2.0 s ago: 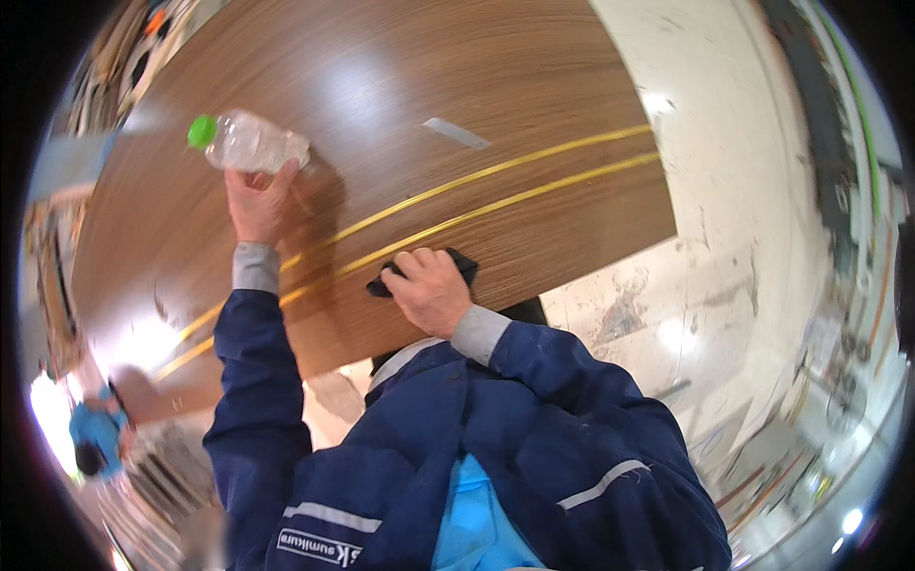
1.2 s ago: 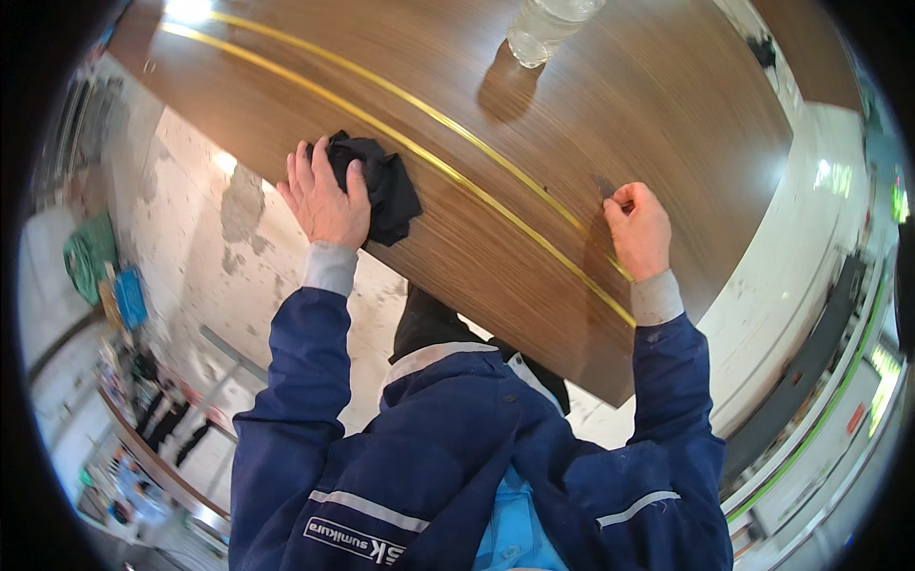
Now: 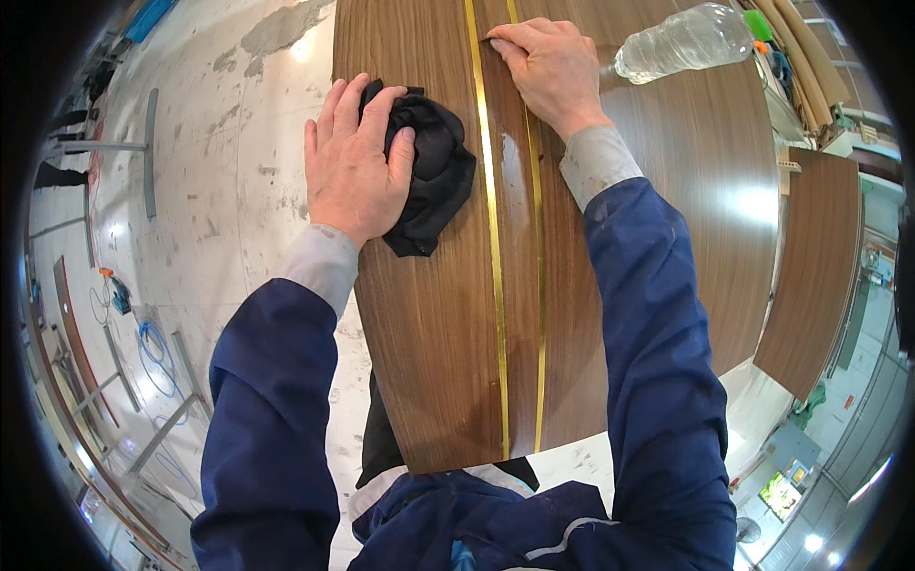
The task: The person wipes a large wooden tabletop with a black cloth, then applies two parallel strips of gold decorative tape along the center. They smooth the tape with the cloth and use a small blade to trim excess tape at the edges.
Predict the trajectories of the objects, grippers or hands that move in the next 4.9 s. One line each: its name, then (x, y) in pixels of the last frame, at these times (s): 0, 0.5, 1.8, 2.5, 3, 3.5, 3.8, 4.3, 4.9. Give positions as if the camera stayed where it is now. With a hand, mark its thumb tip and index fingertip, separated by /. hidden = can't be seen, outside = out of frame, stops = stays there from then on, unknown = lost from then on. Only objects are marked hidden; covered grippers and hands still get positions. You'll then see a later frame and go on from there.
small metal blade: (492, 41) (489, 45) (485, 41) (490, 68) (498, 139) (506, 202) (507, 224) (514, 252) (517, 280)
right hand: (499, 41)/(497, 33) (496, 41)/(490, 35) (499, 35)/(495, 32) (502, 71)/(494, 62) (514, 145)/(503, 140) (520, 205)/(513, 201) (525, 229)/(516, 226) (527, 256)/(521, 252) (536, 294)/(525, 292)

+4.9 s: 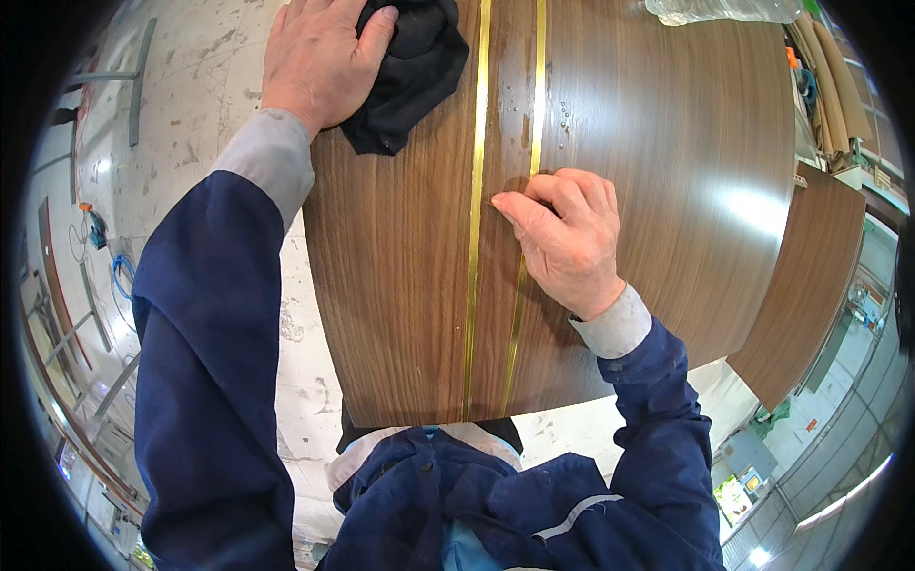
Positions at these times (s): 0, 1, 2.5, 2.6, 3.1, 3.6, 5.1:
black cloth: (406, 74) (398, 93) (502, 329) (511, 150) (491, 305) outside outside
small metal blade: (497, 203) (490, 281) hidden hidden hidden hidden (405, 416)
left hand: (379, 12)/outside outside (498, 317)/(515, 233) (513, 153)/(509, 67) (483, 321)/(501, 249) outside outside
right hand: (518, 223)/(505, 217) (514, 296)/(502, 285) (598, 285)/(610, 274) (597, 288)/(607, 279) (605, 265)/(615, 256) (627, 267)/(638, 264) (399, 419)/(406, 418)

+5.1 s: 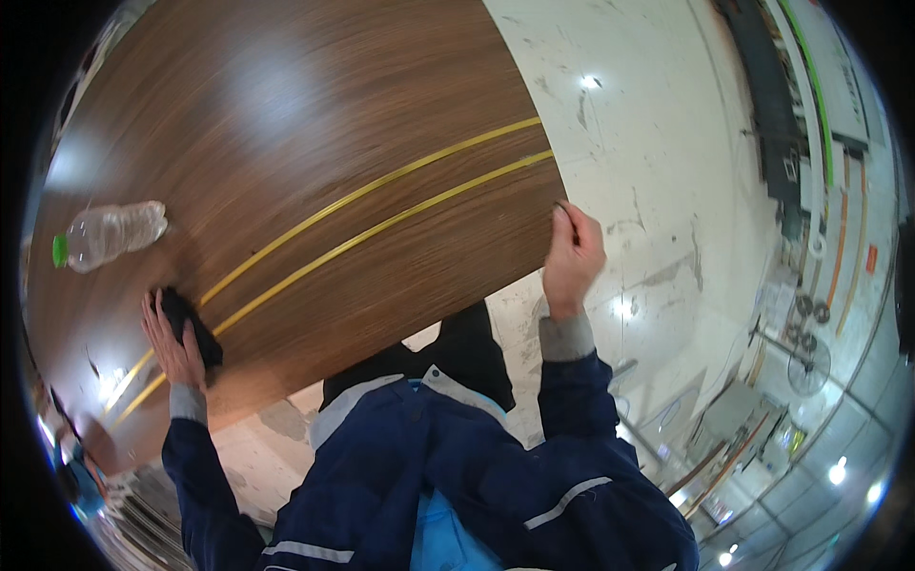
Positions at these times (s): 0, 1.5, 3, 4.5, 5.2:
black cloth: (189, 328) (528, 97) (526, 99) (536, 94) (537, 93)
small metal blade: (559, 207) (545, 173) (544, 196) (542, 174) (528, 179)
left hand: (188, 321)/(158, 288) (535, 75)/(547, 55) (537, 77)/(546, 57) (545, 83)/(557, 66) (549, 82)/(556, 66)
right hand: (561, 214)/(562, 204) (538, 189)/(546, 175) (536, 191)/(541, 186) (542, 183)/(551, 176) (527, 191)/(535, 182)

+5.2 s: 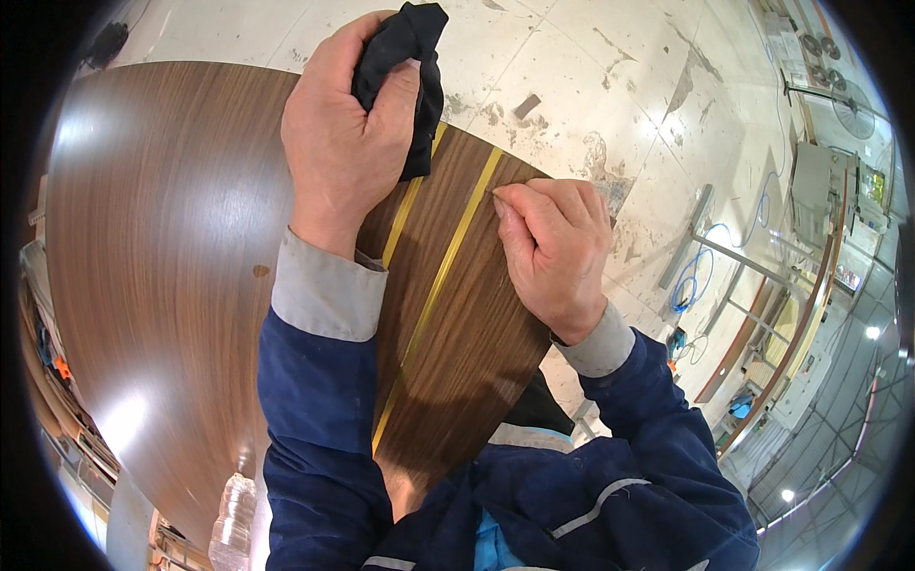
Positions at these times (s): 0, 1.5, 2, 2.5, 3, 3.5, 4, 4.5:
black cloth: (405, 86) (409, 103) (508, 209) (395, 394) (341, 517) (389, 449) (372, 516) (372, 516)
small metal blade: (496, 194) hidden (616, 263) (595, 306) (510, 328) (445, 448) (396, 527) (445, 499)
left hand: (403, 57)/(392, 26) (423, 55)/(402, 34) (488, 246)/(516, 174) (420, 405)/(358, 385) (347, 516)/(324, 526) (415, 450)/(368, 458) (383, 545)/(384, 522) (423, 523)/(427, 498)
right hand: (506, 206)/(507, 195) (508, 291)/(507, 283) (611, 275)/(614, 266) (602, 315)/(602, 303) (523, 335)/(515, 324) (414, 422)/(402, 404) (394, 524)/(371, 511) (437, 506)/(414, 495)

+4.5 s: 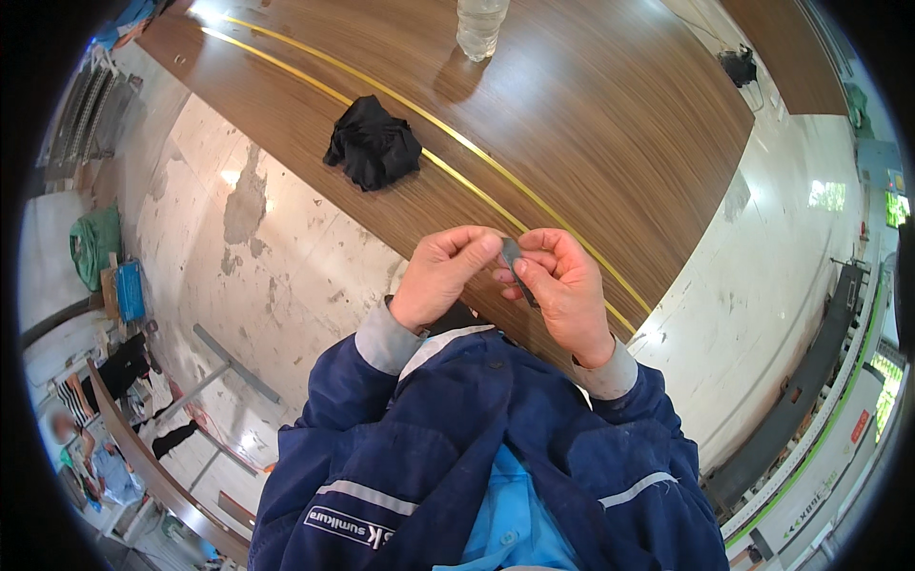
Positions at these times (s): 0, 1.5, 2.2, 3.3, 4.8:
black cloth: (373, 143) (575, 269) (623, 326) (555, 307) (493, 258)
small metal blade: (516, 267) (714, 307) (689, 262) (625, 307) (580, 193)
left hand: (489, 235)/(501, 247) (578, 282)/(568, 240) (624, 330)/(624, 315) (573, 284)/(502, 290) (514, 225)/(438, 240)
right hand: (521, 261)/(517, 242) (714, 310)/(713, 301) (690, 267)/(685, 256) (630, 304)/(629, 305) (586, 191)/(584, 188)

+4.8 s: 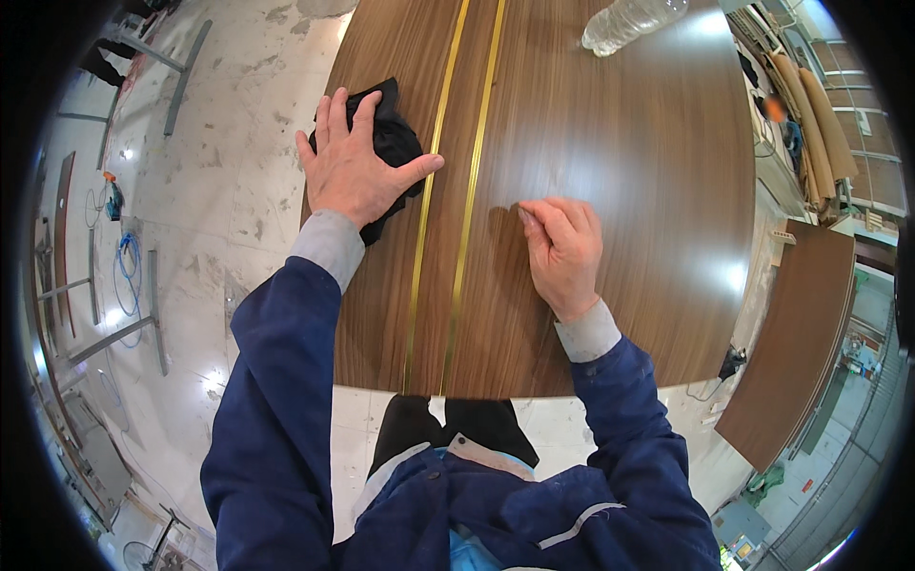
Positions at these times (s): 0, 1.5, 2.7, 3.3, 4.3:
black cloth: (379, 157) (391, 53) (395, 53) (396, 53) (390, 60)
small metal blade: (519, 208) (478, 15) (476, 21) (473, 35) (508, 80)
left hand: (433, 165)/(369, 94) (389, 35)/(370, 19) (394, 34)/(372, 18) (393, 34)/(372, 18) (386, 32)/(369, 18)
right hand: (525, 215)/(528, 208) (487, 19)/(483, 12) (487, 24)/(481, 18) (486, 42)/(480, 33) (519, 92)/(513, 77)

